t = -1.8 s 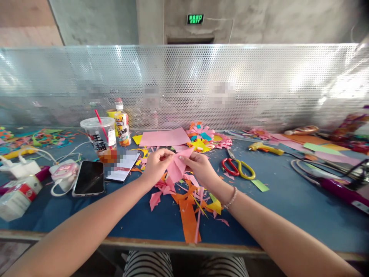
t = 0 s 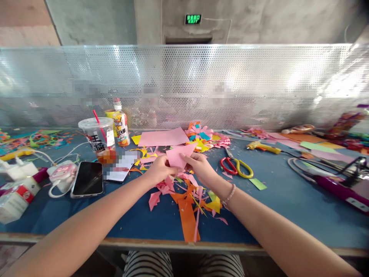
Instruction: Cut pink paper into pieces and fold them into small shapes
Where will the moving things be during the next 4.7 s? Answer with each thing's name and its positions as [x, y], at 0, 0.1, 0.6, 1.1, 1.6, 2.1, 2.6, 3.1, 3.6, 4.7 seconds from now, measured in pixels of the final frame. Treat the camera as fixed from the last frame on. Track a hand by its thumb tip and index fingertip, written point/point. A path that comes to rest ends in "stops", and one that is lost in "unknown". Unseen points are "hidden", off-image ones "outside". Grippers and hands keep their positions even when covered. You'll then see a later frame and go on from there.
left hand: [182, 169]/[179, 165] [183, 170]/[180, 167] [178, 165]/[176, 161] [171, 154]/[169, 154] [171, 152]/[168, 154] [175, 155]/[173, 164] [175, 156]/[173, 163] [167, 149]/[168, 158] [175, 156]/[173, 163] [164, 147]/[167, 150]
right hand: [181, 154]/[182, 163] [185, 150]/[185, 158] [193, 145]/[192, 150] [183, 155]/[186, 156] [179, 165]/[184, 165] [176, 164]/[174, 159] [175, 163]/[174, 157] [178, 168]/[175, 161] [178, 166]/[176, 158] [188, 165]/[191, 165]

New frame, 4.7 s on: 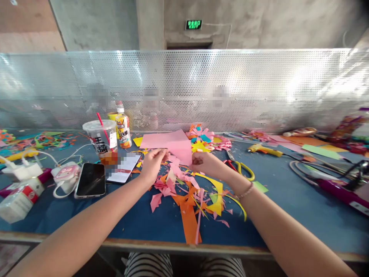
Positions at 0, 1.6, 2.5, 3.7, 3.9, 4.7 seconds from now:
small pink paper piece: [179, 152] [172, 155] [162, 143] [165, 142] stops
red and yellow scissors: [238, 167] hidden [200, 151] [189, 165] stops
left hand: [166, 149]/[168, 152] [168, 158]/[168, 155] [161, 149]/[160, 151] [167, 150]/[165, 155] stops

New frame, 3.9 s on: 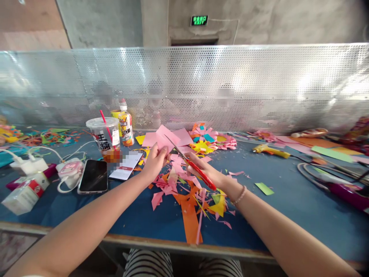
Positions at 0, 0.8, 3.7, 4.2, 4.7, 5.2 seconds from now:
small pink paper piece: [167, 140] [167, 140] [174, 145] [173, 145] [176, 149] [176, 150]
left hand: [168, 147]/[165, 153] [169, 149]/[167, 155] [171, 148]/[168, 156] [170, 147]/[166, 155] [174, 150]/[170, 158] [174, 150]/[172, 159]
right hand: [188, 167]/[180, 157] [187, 166]/[180, 158] [184, 164]/[188, 170] [184, 165]/[186, 168] stops

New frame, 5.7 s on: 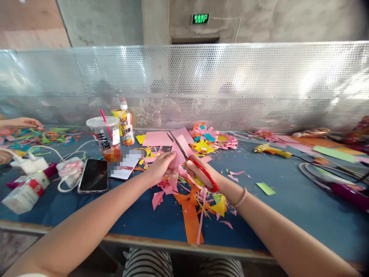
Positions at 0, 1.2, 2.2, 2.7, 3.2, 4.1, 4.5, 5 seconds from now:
small pink paper piece: [178, 152] [173, 154] [184, 156] [181, 155] [181, 156] [185, 159] [185, 157] [184, 164]
red and yellow scissors: hidden [201, 164] [222, 169] stops
left hand: [178, 152]/[176, 159] [171, 155]/[172, 155] [182, 168]/[181, 152] [177, 160]/[178, 147] [180, 159]/[180, 149] [179, 159]/[181, 158] [183, 163]/[181, 155] [184, 161]/[182, 165]

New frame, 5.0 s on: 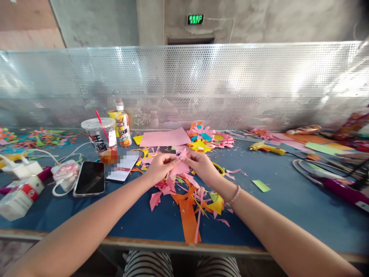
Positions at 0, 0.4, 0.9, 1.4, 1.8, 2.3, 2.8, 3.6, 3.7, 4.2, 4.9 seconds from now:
left hand: [180, 160]/[179, 164] [181, 161]/[175, 167] [184, 166]/[176, 171] [184, 167]/[176, 173] [184, 168]/[177, 173] [183, 169]/[177, 172] [183, 169]/[177, 173] [174, 156]/[170, 161] [175, 156]/[171, 161] [175, 156]/[172, 161] [171, 151]/[170, 154]
right hand: [181, 156]/[191, 164] [180, 158]/[185, 164] [183, 154]/[185, 160] [183, 155]/[186, 160] [184, 155]/[185, 160] [184, 155]/[185, 160] [184, 153]/[185, 160] [178, 161]/[182, 164] [179, 161]/[183, 164] [177, 165]/[182, 167] [181, 158]/[184, 161]

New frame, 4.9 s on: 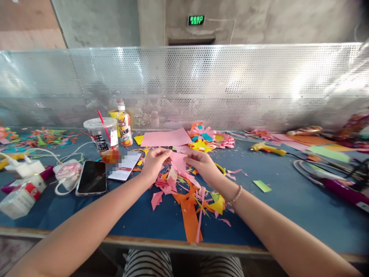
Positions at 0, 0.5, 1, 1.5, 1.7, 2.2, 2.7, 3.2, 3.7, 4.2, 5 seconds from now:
small pink paper piece: [179, 162] [186, 160] [184, 162] [181, 154] stops
left hand: [172, 151]/[172, 154] [182, 165]/[179, 168] [184, 170]/[174, 171] [182, 162]/[179, 162] [182, 163]/[179, 162] [181, 163]/[178, 163] [182, 161]/[178, 166] [181, 161]/[178, 167] [182, 162]/[178, 167] [181, 162]/[181, 165] [181, 162]/[178, 166]
right hand: [183, 159]/[186, 161] [188, 154]/[186, 155] [186, 156]/[183, 155] [180, 159]/[185, 161] [181, 158]/[185, 161] [188, 151]/[191, 156] [187, 153]/[193, 159] [189, 151]/[190, 154] [189, 153]/[195, 157] [189, 152]/[187, 148] [191, 152]/[191, 149]

